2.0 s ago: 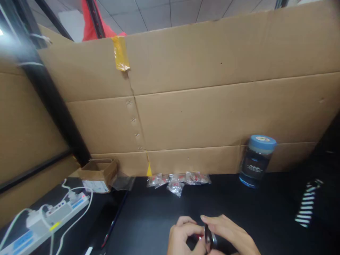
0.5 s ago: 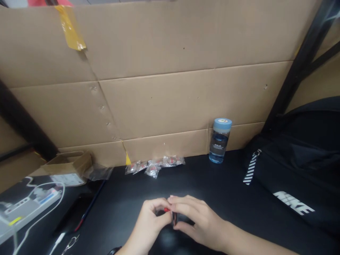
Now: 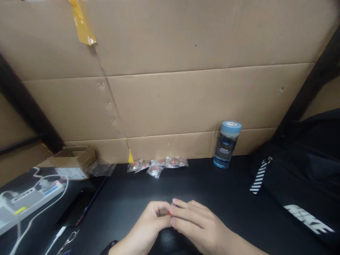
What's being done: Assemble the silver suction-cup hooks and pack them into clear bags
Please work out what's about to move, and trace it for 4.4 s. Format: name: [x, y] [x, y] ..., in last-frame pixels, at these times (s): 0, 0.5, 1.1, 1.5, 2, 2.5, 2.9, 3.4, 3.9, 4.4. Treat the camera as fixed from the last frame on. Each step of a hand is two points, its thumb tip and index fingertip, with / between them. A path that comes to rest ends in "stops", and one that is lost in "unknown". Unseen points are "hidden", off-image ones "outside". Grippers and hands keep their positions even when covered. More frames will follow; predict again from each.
silver suction-cup hook with red clip: [169, 212] [176, 209] [177, 212] [177, 214] [175, 218] [174, 208] [177, 208] [174, 209] stops
silver suction-cup hook with red clip: [179, 214] [181, 208] [180, 212] [181, 214] [178, 220] [178, 207] [181, 206] [178, 209] stops
left hand: [178, 219]/[177, 215] [179, 216]/[181, 214] [175, 215]/[177, 217] [175, 216]/[177, 220] [178, 214]/[178, 219] [174, 211]/[177, 212] [172, 208]/[174, 209] [172, 209]/[176, 211] [179, 221]/[182, 203] [180, 223]/[180, 201]
right hand: [183, 228]/[171, 222] [181, 218]/[183, 195] [178, 234]/[181, 198] [176, 234]/[180, 201] [178, 234]/[174, 212] [179, 218]/[181, 199] [179, 215]/[181, 196] [177, 221]/[180, 197] [177, 215]/[180, 200] [182, 211]/[178, 212]

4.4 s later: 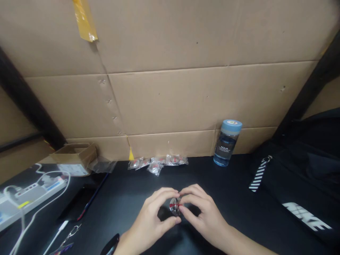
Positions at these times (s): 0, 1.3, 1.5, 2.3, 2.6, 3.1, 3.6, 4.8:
silver suction-cup hook with red clip: [173, 206] [176, 217] [176, 219] [176, 205] [175, 208] [174, 212] stops
silver suction-cup hook with red clip: [177, 206] [189, 198] [189, 199] [179, 202] [178, 204] [178, 211] stops
left hand: [180, 219]/[180, 198] [176, 215]/[179, 219] [177, 218]/[179, 223] [180, 205]/[178, 209] [178, 207]/[177, 209] [176, 226]/[178, 212] [181, 229]/[179, 212] [175, 222]/[178, 204]
right hand: [181, 207]/[178, 209] [194, 195]/[190, 202] [195, 196]/[191, 205] [184, 203]/[178, 206] [182, 207]/[176, 211] [183, 211]/[177, 212] [181, 214]/[173, 211] [182, 221]/[175, 211]

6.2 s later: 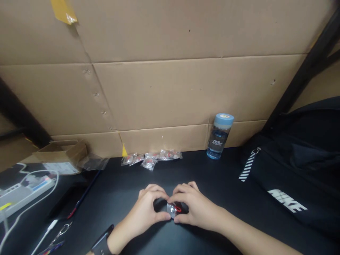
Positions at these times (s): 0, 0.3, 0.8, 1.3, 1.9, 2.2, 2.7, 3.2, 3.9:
left hand: [171, 219]/[171, 203] [168, 217]/[170, 203] [151, 187]/[163, 172] [155, 180]/[157, 168] [155, 182]/[157, 171] [154, 183]/[157, 172] unknown
right hand: [174, 228]/[167, 206] [175, 223]/[169, 206] [180, 217]/[169, 199] [179, 217]/[169, 201] [180, 217]/[170, 204] [179, 217]/[170, 204] [180, 218]/[171, 206] stops

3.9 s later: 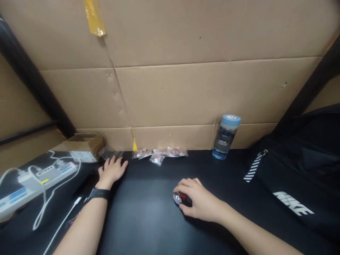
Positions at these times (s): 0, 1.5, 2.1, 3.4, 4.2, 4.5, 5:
silver suction-cup hook with red clip: [177, 198] [178, 201] [186, 188] [182, 193] [176, 195] [176, 197] [174, 199]
silver suction-cup hook with red clip: [181, 198] [181, 200] [189, 188] [184, 193] [178, 194] [178, 196] [176, 198]
clear plastic bag: [112, 154] [129, 152] [180, 187] [176, 190] [173, 194] [171, 197] [172, 201]
left hand: [126, 160]/[121, 157] [129, 157]/[131, 147] [167, 197]/[174, 188] [159, 195]/[177, 188] [171, 198]/[179, 187] [171, 200]/[179, 184] [172, 201]/[179, 188]
right hand: [183, 207]/[176, 197] [182, 211]/[174, 196] [189, 197]/[184, 184] [183, 201]/[179, 194] [178, 204]/[175, 191] [177, 207]/[175, 197] [178, 208]/[176, 198]

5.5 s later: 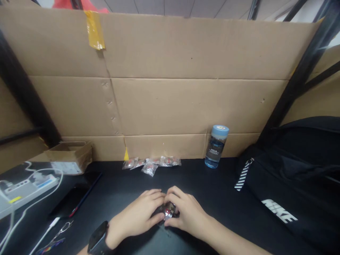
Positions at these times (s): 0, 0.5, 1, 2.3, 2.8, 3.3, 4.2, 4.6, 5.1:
silver suction-cup hook with red clip: [168, 212] [166, 211] [167, 205] [169, 194] [169, 198] [169, 209] [170, 207] [169, 204] [167, 204]
silver suction-cup hook with red clip: [170, 210] [168, 210] [169, 205] [170, 195] [170, 198] [170, 209] [171, 207] [171, 204] [169, 204]
clear plastic bag: [165, 214] [164, 198] [165, 192] stops
left hand: [163, 216]/[172, 202] [160, 217]/[170, 209] [164, 206]/[172, 205] [163, 196]/[167, 194] [164, 198]/[166, 199] [169, 209]/[169, 214] [166, 214]/[174, 200] [164, 207]/[174, 202] [158, 201]/[165, 204]
right hand: [166, 230]/[165, 206] [173, 216]/[169, 210] [177, 209]/[171, 207] [178, 195]/[172, 197] [177, 198]/[172, 200] [173, 216]/[170, 213] [178, 214]/[171, 201] [175, 208]/[171, 202] [173, 208]/[170, 205]

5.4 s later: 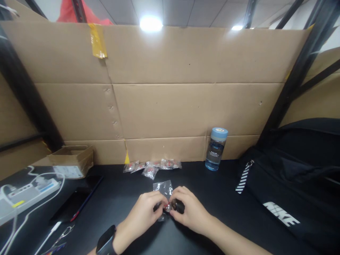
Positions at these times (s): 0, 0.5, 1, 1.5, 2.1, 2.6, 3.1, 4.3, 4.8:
silver suction-cup hook with red clip: [168, 208] [168, 204] [171, 206] [173, 208] [169, 203] [166, 200] [168, 198] [163, 204] [167, 202]
silver suction-cup hook with red clip: [170, 207] [171, 204] [173, 206] [175, 209] [171, 204] [168, 200] [170, 200] [166, 207] [169, 204]
clear plastic bag: [164, 193] [164, 193] [168, 193] [172, 198] [170, 202] [165, 200] [171, 199] [166, 200] [168, 197]
left hand: [161, 204]/[168, 208] [160, 206]/[168, 205] [163, 205]/[168, 207] [166, 209]/[171, 213] [168, 210]/[173, 214] [162, 205]/[167, 204] [164, 198]/[166, 200] [171, 204]/[170, 204] [170, 205]/[168, 200]
right hand: [173, 213]/[170, 206] [174, 212]/[170, 206] [172, 212]/[171, 207] [175, 213]/[172, 210] [178, 209]/[172, 208] [175, 235]/[170, 219] [181, 198]/[176, 202] [171, 229]/[167, 218] [174, 203]/[173, 207]

